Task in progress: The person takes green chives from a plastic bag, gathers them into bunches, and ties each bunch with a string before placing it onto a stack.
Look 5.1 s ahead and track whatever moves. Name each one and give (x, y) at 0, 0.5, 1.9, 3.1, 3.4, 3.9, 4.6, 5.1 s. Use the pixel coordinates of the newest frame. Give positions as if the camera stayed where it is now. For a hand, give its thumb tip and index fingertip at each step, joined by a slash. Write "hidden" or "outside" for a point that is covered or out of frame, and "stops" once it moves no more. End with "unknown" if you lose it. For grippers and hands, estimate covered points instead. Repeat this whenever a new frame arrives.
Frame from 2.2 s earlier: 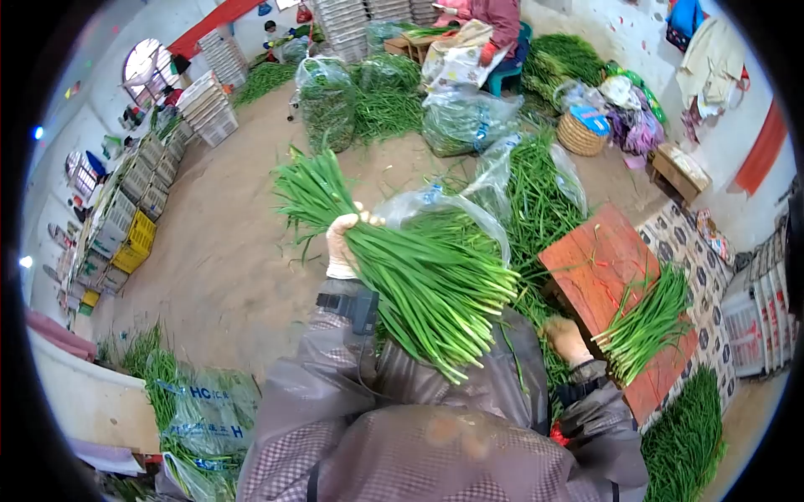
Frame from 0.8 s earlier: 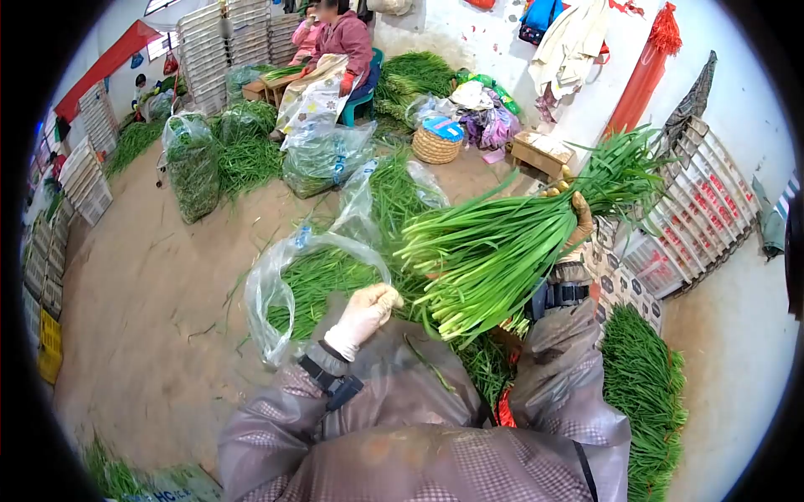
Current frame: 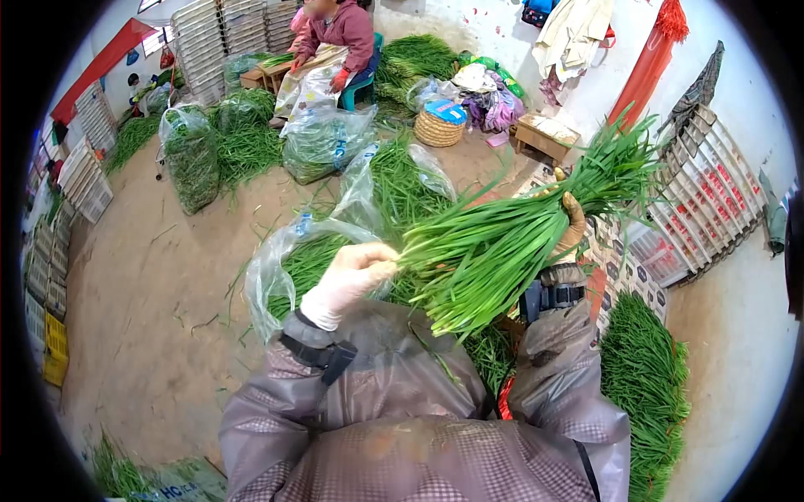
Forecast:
large bunch of green chives: (530, 228) (541, 232) (552, 239) (564, 245) (556, 241) (564, 244) (558, 243) (557, 240)
left hand: (394, 269)/(396, 268) (424, 272)/(414, 249) (397, 302)/(388, 309) (365, 266)/(359, 268) (458, 292)/(463, 295) (382, 269)/(382, 286) (446, 282)/(446, 282) (442, 278)/(431, 243)
right hand: (568, 197)/(560, 176) (583, 201)/(576, 176) (595, 214)/(588, 190) (614, 225)/(603, 197) (608, 220)/(595, 191) (612, 227)/(603, 199) (599, 221)/(591, 195) (600, 222)/(591, 188)

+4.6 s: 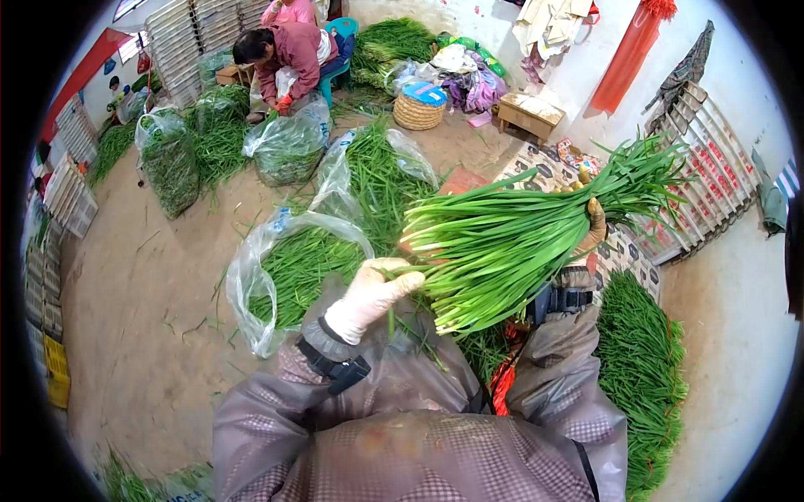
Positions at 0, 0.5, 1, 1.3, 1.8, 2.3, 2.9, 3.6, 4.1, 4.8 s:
large bunch of green chives: (546, 228) (546, 226) (539, 230) (537, 229) (526, 229) (530, 235) (545, 236) (449, 280) (480, 259) (514, 235)
left hand: (422, 280)/(423, 280) (419, 274)/(405, 236) (373, 261)/(377, 263) (402, 254)/(404, 229) (400, 239)/(406, 224) (375, 252)/(385, 240) (377, 227)/(384, 214) (437, 271)/(455, 278) (398, 320)/(414, 329) (419, 321)/(417, 316)
right hand: (592, 203)/(582, 174) (594, 205)/(582, 166) (595, 211)/(579, 172) (589, 209)/(573, 169) (574, 213)/(558, 166) (583, 212)/(570, 175) (602, 210)/(583, 170) (460, 218)/(429, 210) (508, 193)/(472, 175) (563, 186)/(532, 156)

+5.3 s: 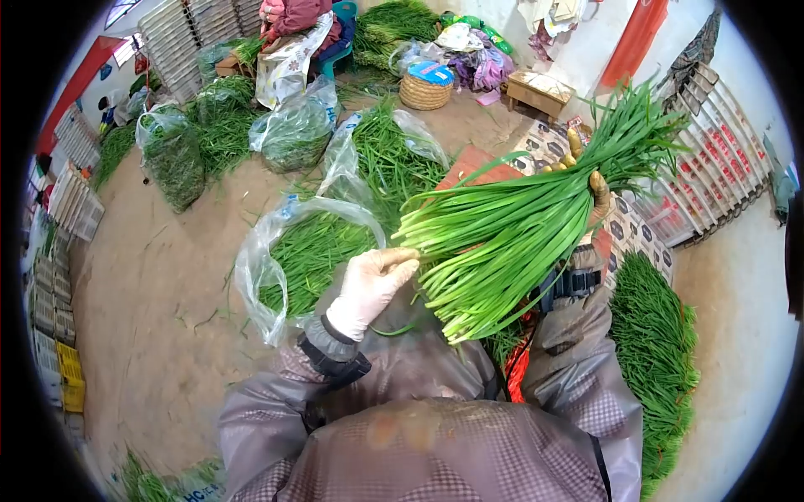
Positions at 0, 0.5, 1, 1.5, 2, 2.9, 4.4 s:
large bunch of green chives: (543, 211) (540, 212) (567, 223) (554, 222) (550, 223) (550, 223) (339, 213)
left hand: (414, 269)/(415, 256) (413, 263)/(419, 262) (359, 246)/(362, 234) (417, 241)/(418, 208) (395, 225)/(407, 224) (379, 217)/(377, 192) (316, 178)/(351, 164)
right hand: (601, 177)/(572, 134) (597, 182)/(571, 136) (630, 200)/(605, 148) (612, 192)/(582, 139) (604, 188)/(573, 138) (605, 175)/(566, 131) (456, 297)/(451, 312)

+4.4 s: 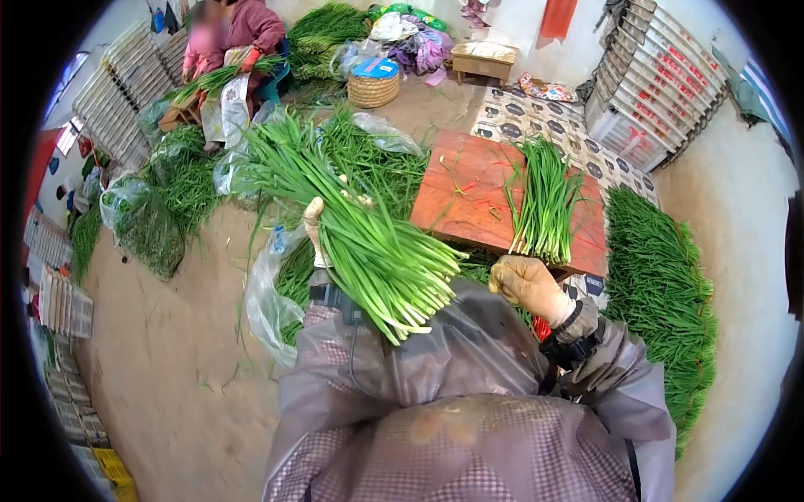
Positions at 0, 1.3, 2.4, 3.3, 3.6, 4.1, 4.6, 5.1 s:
large bunch of green chives: (349, 228) (443, 219) (412, 204) (412, 205) (412, 206) (422, 209) (434, 205) (432, 206)
left hand: (315, 200)/(347, 176) (427, 210)/(464, 195) (417, 227)/(446, 207) (420, 229)/(443, 214) (420, 230)/(445, 212) (428, 233)/(450, 221) (438, 234)/(459, 225) (438, 230)/(461, 221)
right hand: (495, 275)/(494, 290) (456, 160)/(459, 160) (424, 100)/(415, 82) (417, 130)/(407, 131) (421, 120)/(409, 114) (401, 84)/(382, 68) (397, 82)/(389, 84) (403, 66)/(383, 64)

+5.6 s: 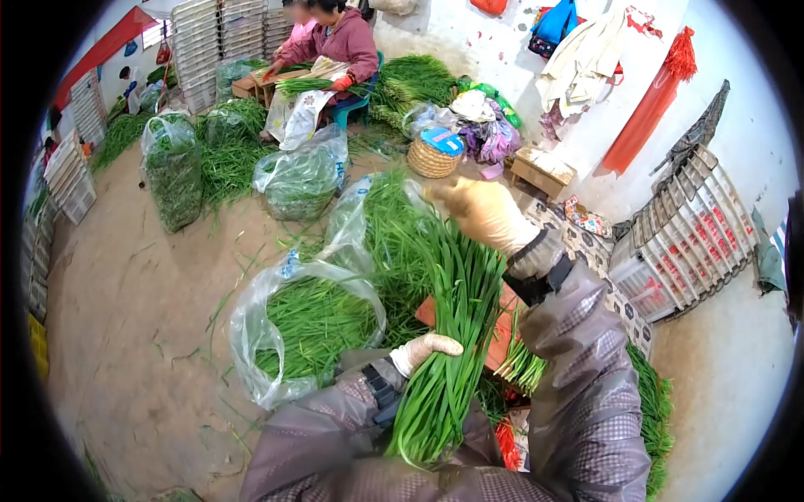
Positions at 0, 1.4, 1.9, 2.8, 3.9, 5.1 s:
large bunch of green chives: (459, 329) (456, 333) (458, 334) (456, 331) (445, 330) (389, 316)
left hand: (458, 350)/(479, 349) (457, 354)/(476, 354) (452, 355)/(471, 357) (454, 349)/(475, 350) (448, 310)/(468, 300) (359, 281)/(398, 273)
right hand: (442, 208)/(440, 202) (479, 262)/(482, 260) (439, 264)/(442, 263) (501, 234)/(495, 220) (467, 333)/(454, 301) (512, 375)/(512, 379)

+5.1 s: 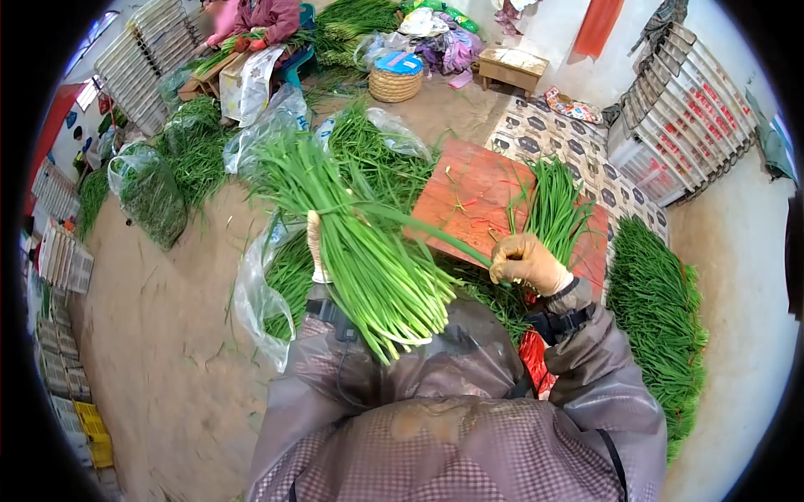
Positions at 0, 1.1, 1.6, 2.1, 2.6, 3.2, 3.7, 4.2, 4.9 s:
large bunch of green chives: (352, 241) (341, 239) (343, 242) (326, 248) (441, 233) (621, 225) (571, 220) (557, 218) (559, 223)
left hand: (310, 214)/(349, 194) (305, 212)/(331, 184) (299, 219)/(324, 189) (279, 225)/(303, 190) (428, 202)/(455, 201) (645, 205)/(635, 213) (531, 207)/(534, 237) (566, 257)/(552, 231) (559, 263)/(547, 242)
right hand: (496, 273)/(499, 278) (448, 270)/(435, 277) (501, 266)/(495, 287) (494, 276)/(490, 254) (460, 262)/(454, 202) (637, 228)/(604, 212) (582, 220)/(568, 216) (568, 208)/(572, 209) (562, 282)/(559, 285)

